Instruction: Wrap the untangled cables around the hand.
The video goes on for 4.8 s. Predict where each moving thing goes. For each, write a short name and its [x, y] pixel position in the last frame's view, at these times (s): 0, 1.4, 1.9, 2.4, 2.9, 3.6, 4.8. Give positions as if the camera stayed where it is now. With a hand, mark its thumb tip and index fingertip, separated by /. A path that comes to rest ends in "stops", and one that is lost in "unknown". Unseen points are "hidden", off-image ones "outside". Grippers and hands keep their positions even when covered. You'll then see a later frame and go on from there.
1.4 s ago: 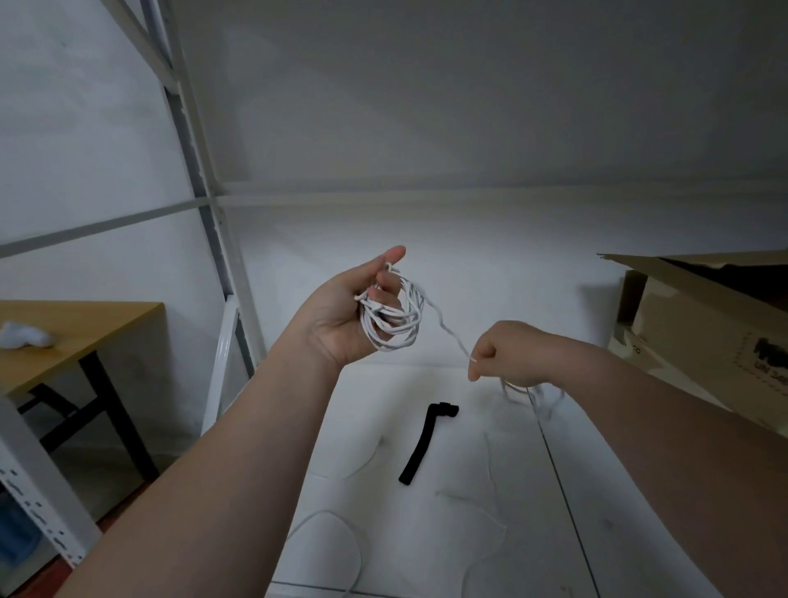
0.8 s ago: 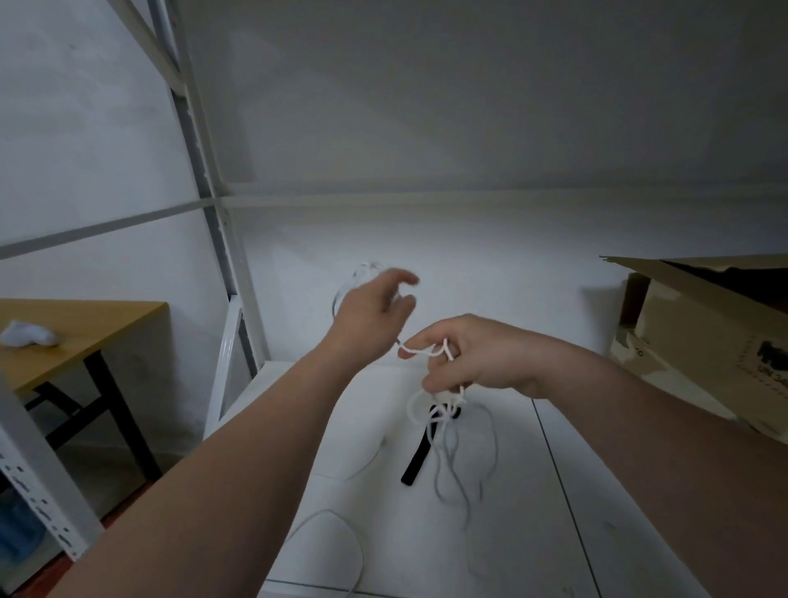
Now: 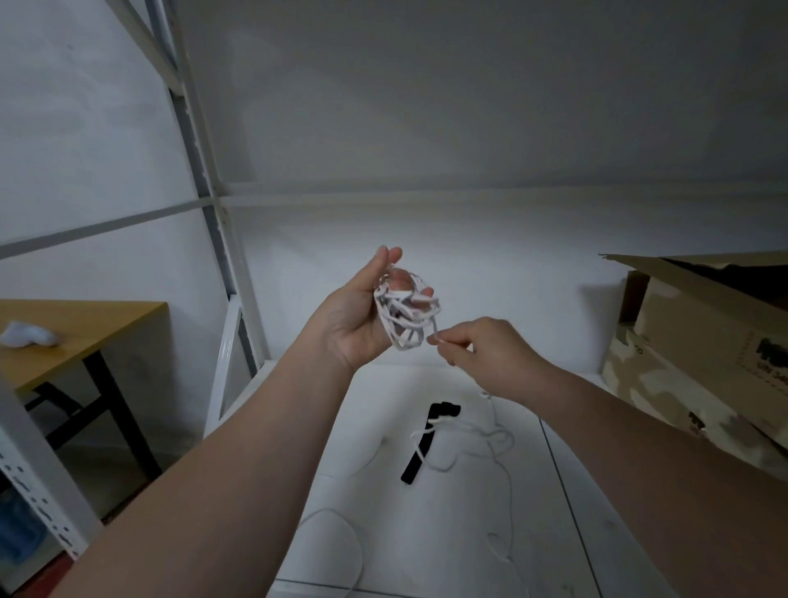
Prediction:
white cable: [406, 311] [368, 385] [409, 289] [364, 270] [328, 290] [338, 364] [334, 277]
left hand: [394, 250]/[410, 258] [427, 350]/[426, 328] [400, 248]/[398, 230] [408, 297]/[428, 276] [385, 313]/[379, 316] [376, 323]/[384, 335] [378, 301]/[397, 283]
right hand: [439, 340]/[425, 336] [461, 335]/[456, 334] [425, 362]/[403, 355] [424, 372]/[415, 352] [473, 353]/[472, 353] [512, 346]/[495, 338] [426, 334]/[421, 347]

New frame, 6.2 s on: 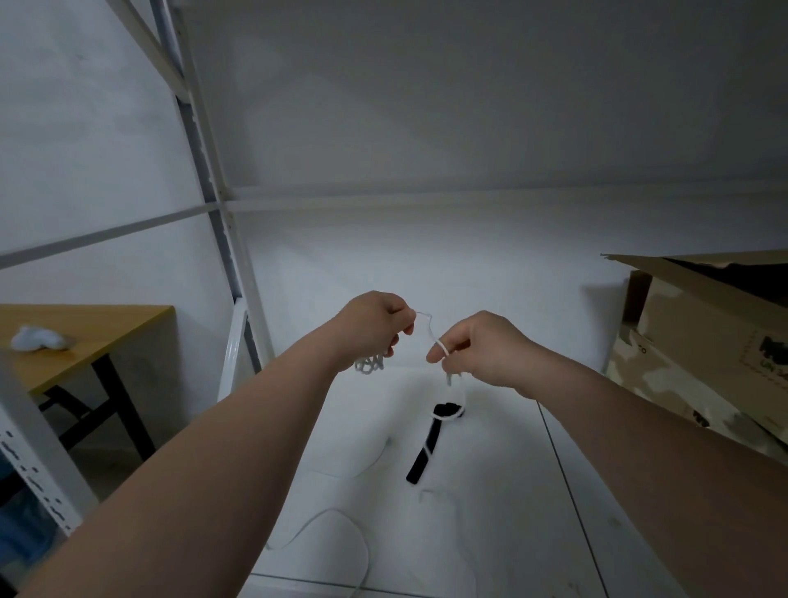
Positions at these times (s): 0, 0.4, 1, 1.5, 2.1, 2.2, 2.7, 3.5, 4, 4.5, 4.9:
white cable: [369, 363] [367, 394] [405, 294] [375, 290] [389, 287] [388, 289] [330, 285] [343, 311] [382, 398] [397, 377] [412, 304]
left hand: [407, 314]/[408, 332] [421, 355]/[430, 353] [389, 248]/[395, 254] [353, 255]/[357, 249] [368, 247]/[371, 238] [368, 248]/[372, 237] [376, 294]/[387, 293] [386, 351]/[384, 355] [428, 376]/[433, 379] [441, 333]/[465, 334] [407, 248]/[423, 249]
right hand: [441, 363]/[428, 361] [471, 338]/[474, 341] [425, 330]/[409, 348] [428, 341]/[447, 351] [474, 360]/[462, 357] [474, 363]/[468, 372] [456, 338]/[454, 335] [490, 375]/[494, 393] [451, 390]/[429, 379] [429, 321]/[429, 329] [440, 324]/[422, 330]

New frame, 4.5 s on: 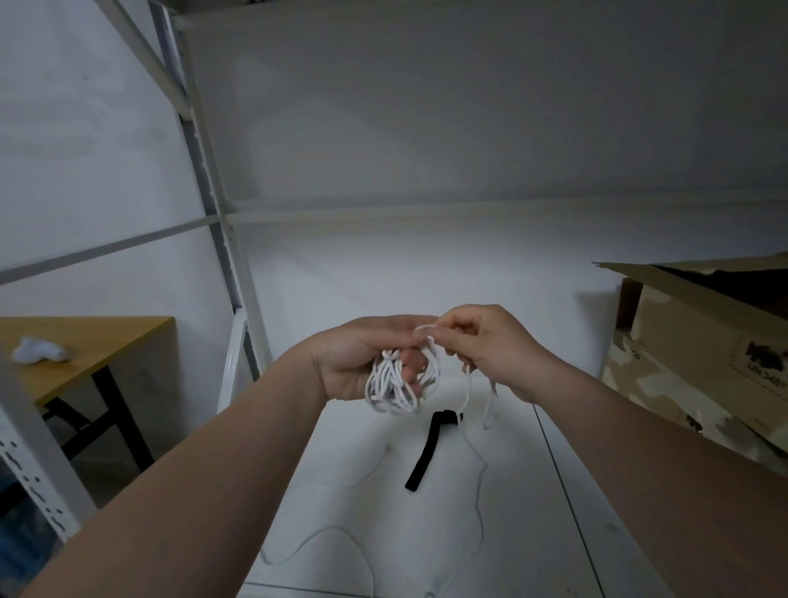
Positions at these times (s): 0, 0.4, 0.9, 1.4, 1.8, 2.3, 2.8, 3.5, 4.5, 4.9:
white cable: [394, 383] [408, 313] [352, 290] [342, 317] [358, 398] [373, 395] [388, 329] [365, 412] [301, 309] [367, 395]
left hand: [435, 340]/[458, 341] [402, 260]/[417, 260] [336, 260]/[326, 246] [418, 373]/[392, 349] [407, 381]/[409, 363] [399, 347]/[421, 327] [378, 278]/[381, 284] [412, 377]/[432, 371] [349, 295]/[356, 287] [412, 335]/[419, 359]
right hand: [425, 328]/[425, 337] [436, 332]/[418, 337] [418, 370]/[428, 370] [472, 336]/[466, 350] [439, 340]/[455, 337] [449, 330]/[455, 347] [403, 383]/[381, 389] [456, 351]/[477, 340] [406, 367]/[388, 373] [441, 325]/[425, 336]

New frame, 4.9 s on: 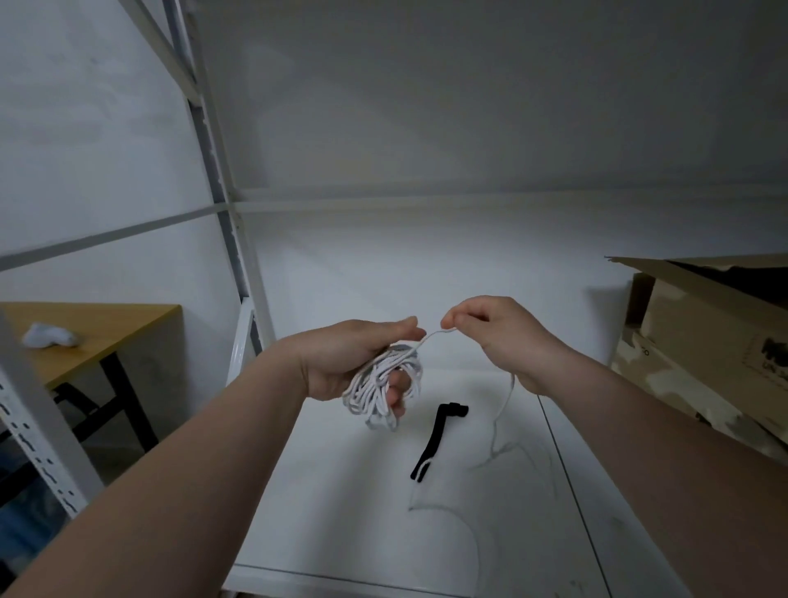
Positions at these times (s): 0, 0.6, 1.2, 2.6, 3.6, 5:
white cable: [378, 385] [403, 285] [409, 341] [389, 317] [404, 370] [391, 386]
left hand: [425, 325]/[431, 350] [393, 241]/[403, 248] [424, 302]/[424, 298] [373, 258]/[400, 259] [430, 383]/[403, 352] [443, 353]/[445, 341]
right hand: [453, 316]/[438, 326] [429, 318]/[411, 328] [431, 268]/[401, 315] [456, 367]/[456, 331] [460, 330]/[454, 328] [412, 328]/[429, 332]

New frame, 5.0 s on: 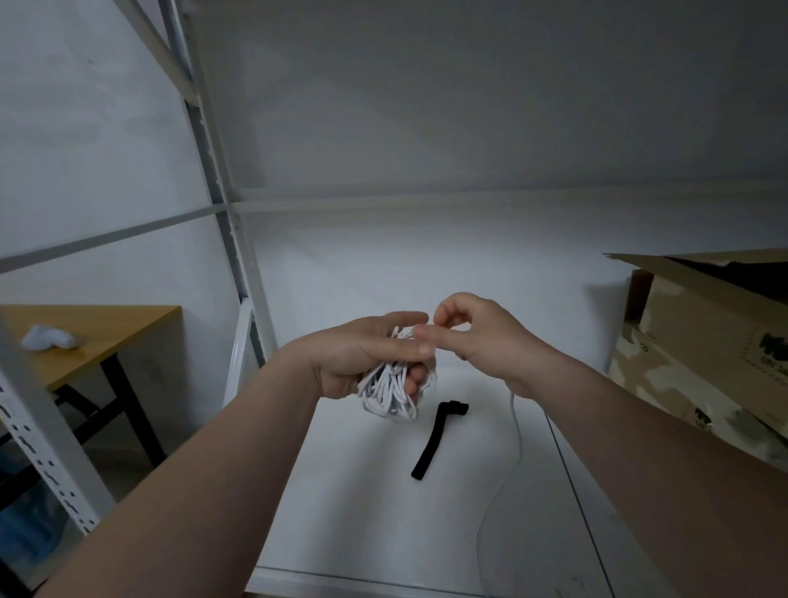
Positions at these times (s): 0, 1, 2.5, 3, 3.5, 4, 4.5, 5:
white cable: [390, 385] [429, 353] [410, 314] [405, 337] [422, 350] [380, 315] [416, 383] [418, 399]
left hand: [441, 350]/[444, 339] [446, 316]/[443, 285] [406, 288]/[418, 284] [417, 340]/[418, 337] [435, 343]/[448, 335] [392, 293]/[393, 296] [401, 315]/[439, 365] [427, 396]/[434, 389]
right hand: [411, 327]/[428, 330] [432, 288]/[416, 318] [439, 349]/[424, 326] [412, 332]/[418, 334] [428, 298]/[447, 304] [407, 378]/[424, 400] [404, 336]/[422, 347] [413, 353]/[407, 360]

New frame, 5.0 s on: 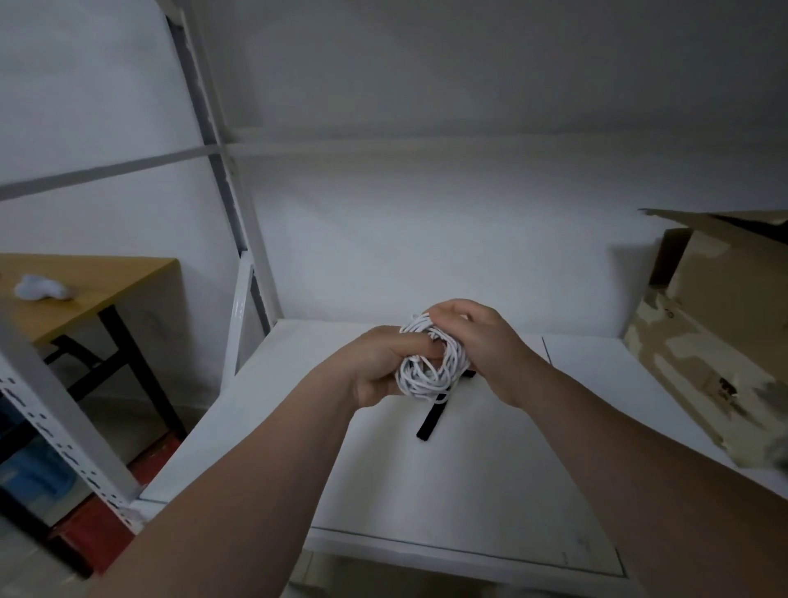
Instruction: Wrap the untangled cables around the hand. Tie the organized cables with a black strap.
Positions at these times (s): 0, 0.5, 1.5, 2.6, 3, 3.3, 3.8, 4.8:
white cable: [431, 363] [427, 377] [392, 392] [406, 423] [410, 409] [408, 413] [406, 405] [479, 336]
black strap: [437, 409] [437, 409] [418, 386] [418, 392] [421, 395] [421, 435] [439, 430] [479, 386]
left hand: [441, 359]/[449, 352] [446, 384]/[449, 374] [409, 405]/[406, 399] [421, 440]/[430, 427] [427, 402]/[431, 407] [425, 407]/[428, 409] [432, 393]/[426, 368] [426, 355]/[436, 356]
right hand: [427, 313]/[420, 320] [421, 332]/[420, 337] [428, 394]/[428, 380] [421, 422]/[395, 386] [412, 431]/[396, 369] [422, 456]/[398, 362] [413, 455]/[399, 348] [459, 359]/[464, 359]

